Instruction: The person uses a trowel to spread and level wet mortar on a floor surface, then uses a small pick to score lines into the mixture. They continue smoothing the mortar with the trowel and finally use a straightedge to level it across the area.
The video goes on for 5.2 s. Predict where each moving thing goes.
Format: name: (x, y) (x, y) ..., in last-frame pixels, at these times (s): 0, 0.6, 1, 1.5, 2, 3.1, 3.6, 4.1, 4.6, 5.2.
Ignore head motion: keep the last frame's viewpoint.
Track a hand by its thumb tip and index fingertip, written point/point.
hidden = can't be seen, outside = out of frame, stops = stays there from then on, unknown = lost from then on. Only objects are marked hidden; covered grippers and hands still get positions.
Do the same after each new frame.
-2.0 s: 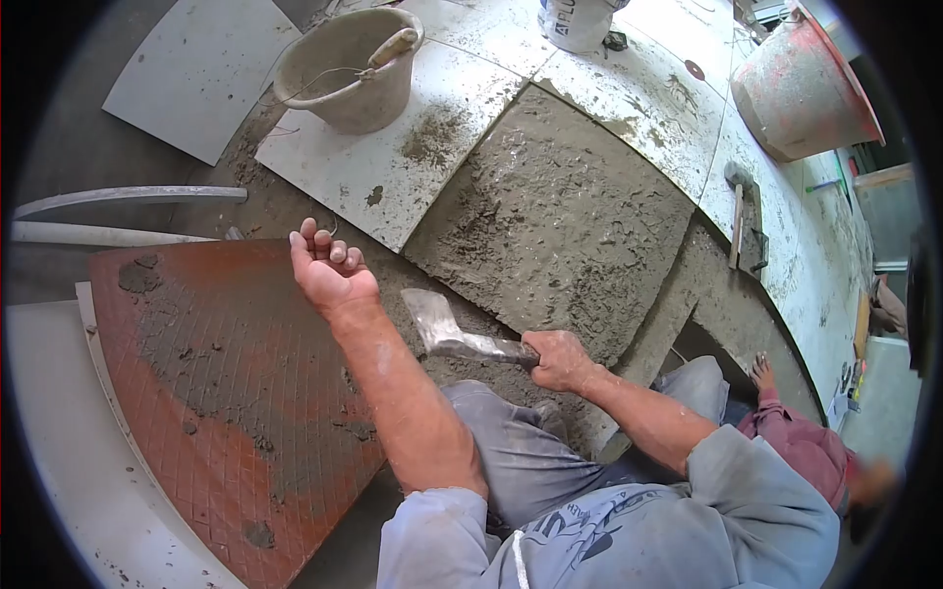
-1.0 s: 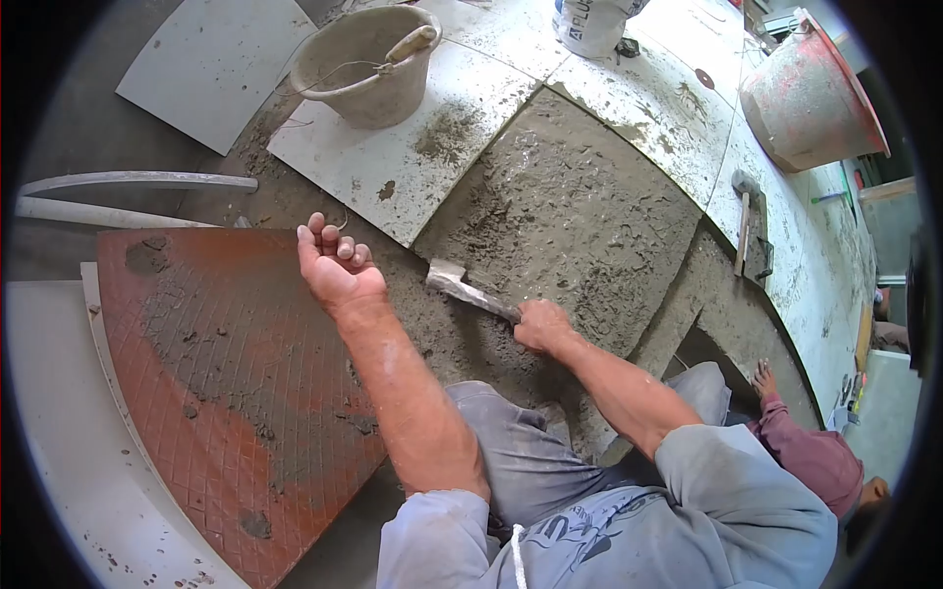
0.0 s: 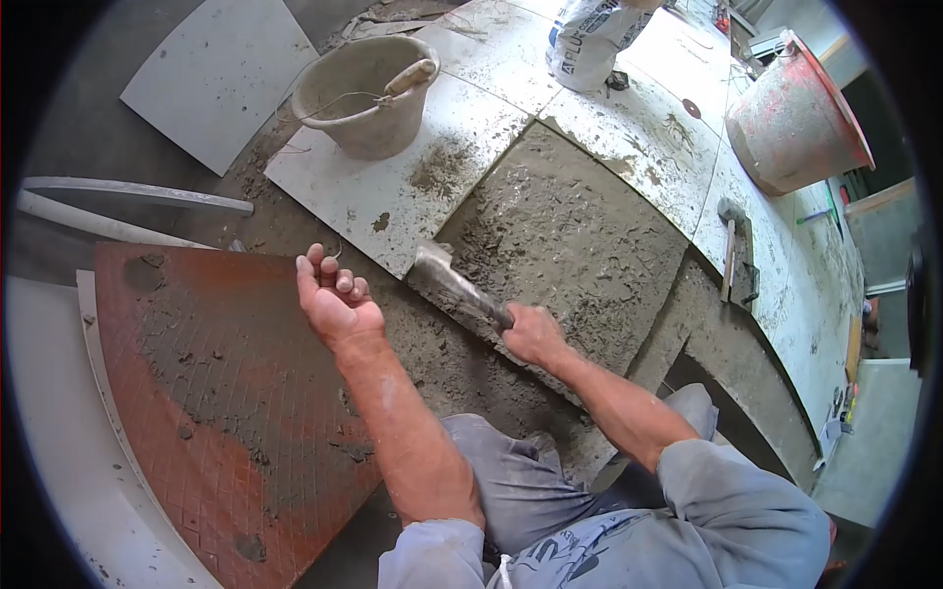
small metal pick hammer: (458, 286) (460, 295) (462, 294) (482, 295) (480, 230) (493, 305) (489, 294) (477, 353) (477, 377) (493, 349)
right hand: (511, 328)/(509, 321) (512, 333)/(513, 326) (513, 334)/(512, 326) (521, 336)/(524, 333) (494, 282)/(504, 287) (526, 353)/(525, 343) (524, 345)/(525, 341) (534, 390)/(534, 375) (538, 397)/(538, 387) (541, 384)/(541, 374)

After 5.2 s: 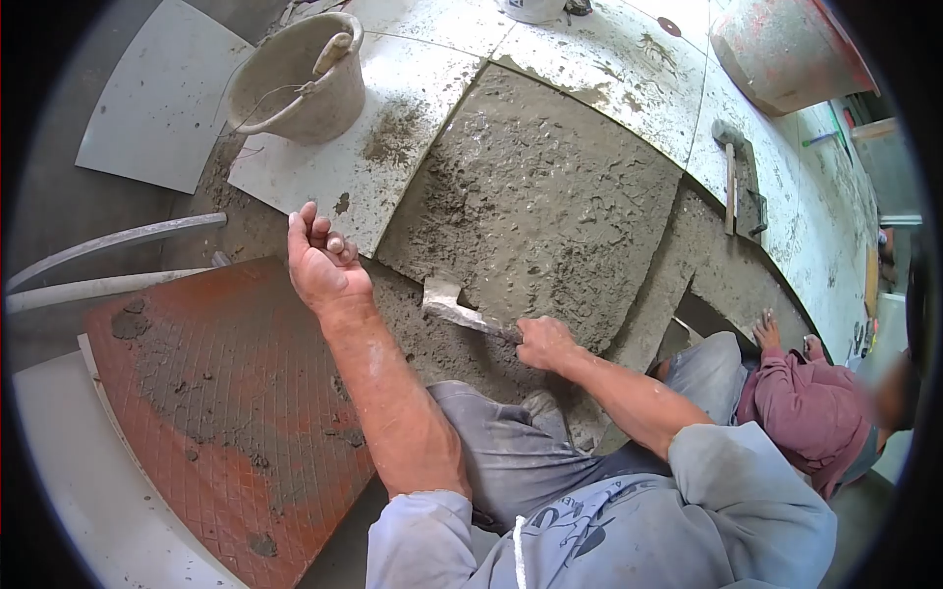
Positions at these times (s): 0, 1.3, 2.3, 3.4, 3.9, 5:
small metal pick hammer: (470, 317) (449, 313) (441, 341) (419, 302) (436, 331) (477, 317)
right hand: (525, 348)/(526, 336) (503, 348)/(508, 339) (506, 354)/(505, 342) (487, 324)/(489, 313) (502, 344)/(501, 333) (538, 344)/(538, 331)

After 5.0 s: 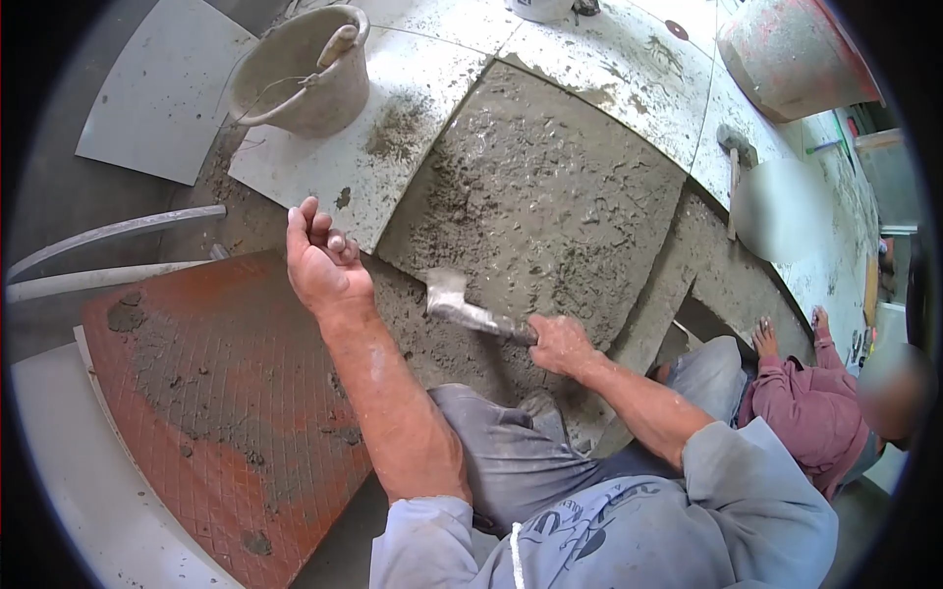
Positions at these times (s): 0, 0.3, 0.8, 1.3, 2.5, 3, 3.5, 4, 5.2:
small metal pick hammer: (477, 317) (486, 303) (605, 337) (621, 330) (646, 322) (644, 320) (643, 322) (626, 341) (573, 358)
left hand: (293, 210)/(308, 202) (301, 204)/(315, 198) (381, 140)/(393, 138) (476, 107)/(486, 108) (515, 103)/(528, 109) (520, 104)/(532, 109) (516, 104)/(525, 108) (518, 105)/(529, 109) (507, 109)/(519, 112)
right hand: (539, 345)/(539, 332) (539, 343)/(540, 331) (624, 389)/(628, 386) (628, 382)/(632, 380) (636, 360)/(638, 367) (638, 363)/(638, 371) (636, 365)/(636, 364) (629, 379)/(631, 378) (601, 399)/(607, 392)

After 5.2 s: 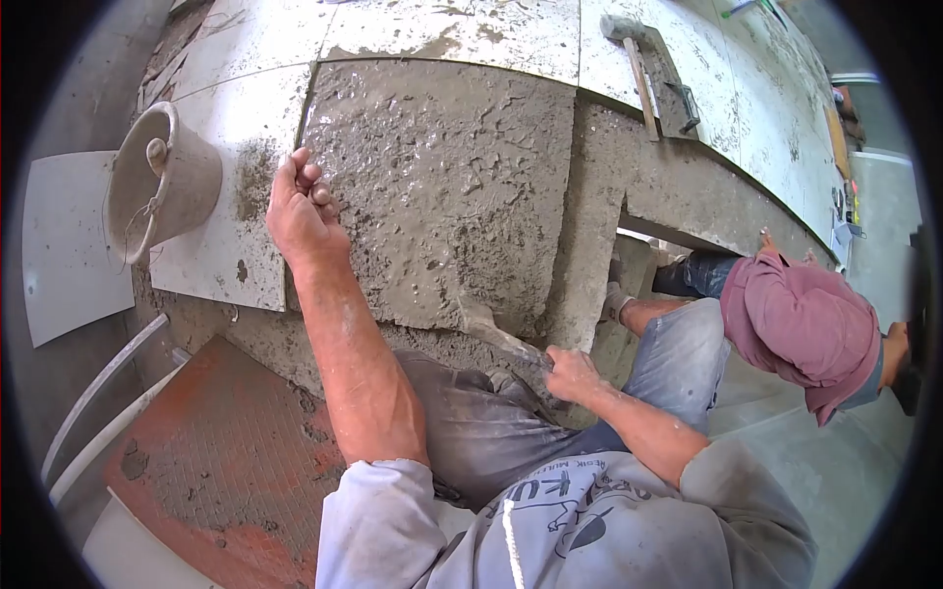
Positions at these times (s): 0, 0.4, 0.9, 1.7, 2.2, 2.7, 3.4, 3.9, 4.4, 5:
small metal pick hammer: (501, 339) (500, 326) (618, 243) (640, 180) (625, 185) stops
long rectangular trowel: (667, 85) (667, 85) (667, 85) (667, 85) (662, 82) (667, 134) (546, 222) (541, 261) (541, 324) (378, 168)
left hand: (286, 161)/(303, 152) (280, 163)/(296, 156) (278, 163)/(295, 153) (278, 177)/(293, 175) (275, 191)/(289, 189) (270, 191)/(285, 186) (224, 260)/(241, 249) (215, 281)/(231, 268) (206, 299)/(221, 286) (188, 352)/(199, 337)
right hand: (544, 372)/(551, 361) (541, 363)/(548, 352) (607, 288)/(615, 294) (626, 184)/(632, 192) (672, 90)/(686, 99) (652, 171)/(648, 190) (554, 264)/(573, 268) (549, 298)/(570, 295) (552, 345)/(572, 335) (385, 205)/(410, 193)

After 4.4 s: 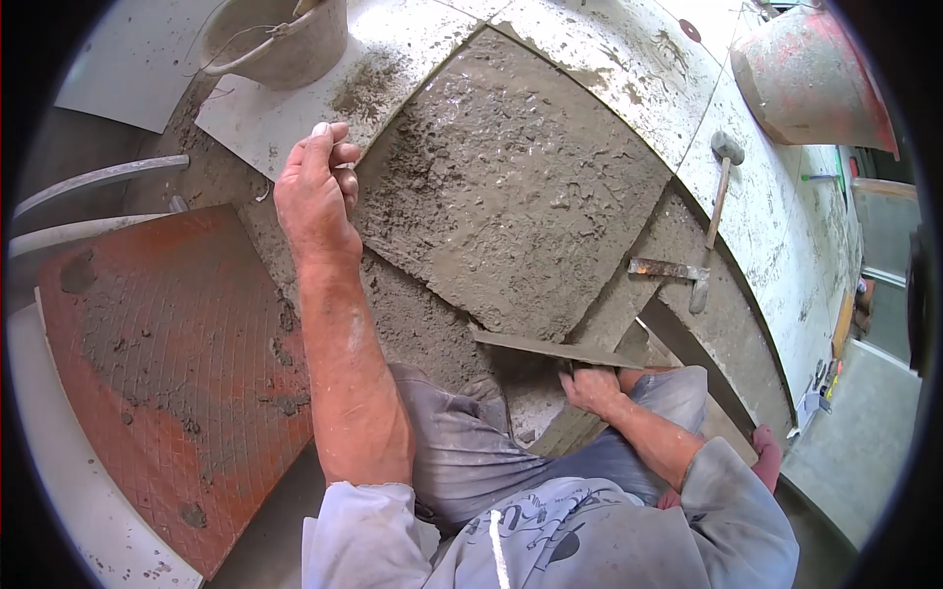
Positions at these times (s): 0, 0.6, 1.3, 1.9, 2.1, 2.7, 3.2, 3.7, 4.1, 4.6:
long rectangular trowel: (560, 352) (505, 140) (438, 247) (466, 206) (460, 272) (427, 313) (417, 322) (476, 179) (538, 113) (580, 218)
left hand: (323, 128)/(342, 130) (256, 168)/(278, 162) (225, 195)/(246, 187) (211, 209)/(229, 203) (209, 212)/(226, 205) (220, 201)/(237, 194) (227, 192)/(241, 188) (260, 164)/(277, 162) (295, 147)/(314, 148) (304, 137)/(323, 140)
right hand: (561, 374)/(578, 374) (497, 174)/(518, 178) (443, 280)/(467, 289) (454, 251)/(476, 257) (460, 304)/(481, 311) (430, 357)/(451, 352) (427, 355)/(447, 345) (481, 212)/(505, 205) (548, 136)/(567, 141) (590, 237)/(605, 242)

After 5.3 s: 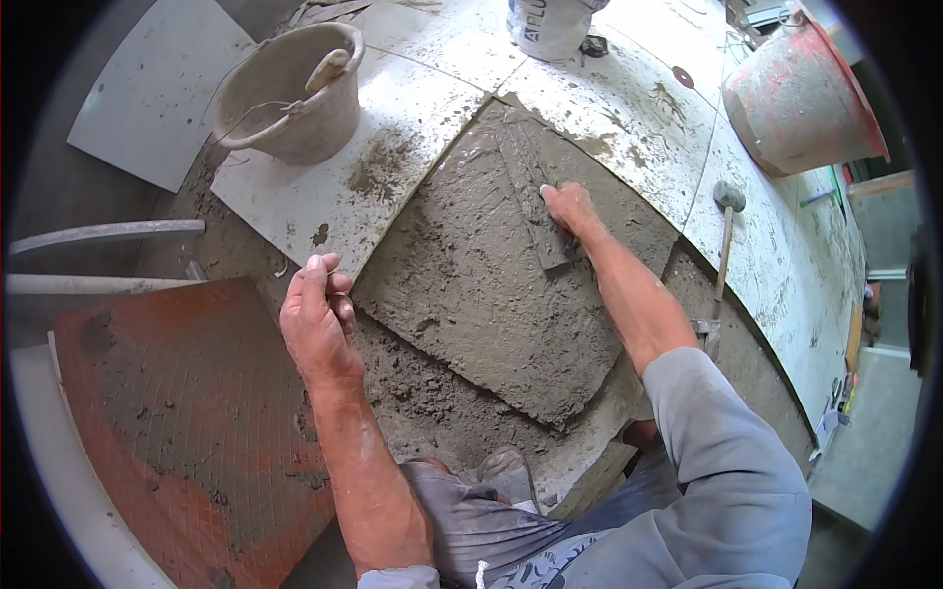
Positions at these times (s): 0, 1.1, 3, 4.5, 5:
long rectangular trowel: (536, 193) (524, 187) (661, 298) (510, 200) (468, 335)
left hand: (313, 260)/(331, 259) (276, 321)/(297, 323) unknown
right hand: (548, 190)/(562, 195) (535, 179)/(550, 181) (667, 308)/(678, 316) (545, 200)/(540, 195) (511, 340)/(505, 329)

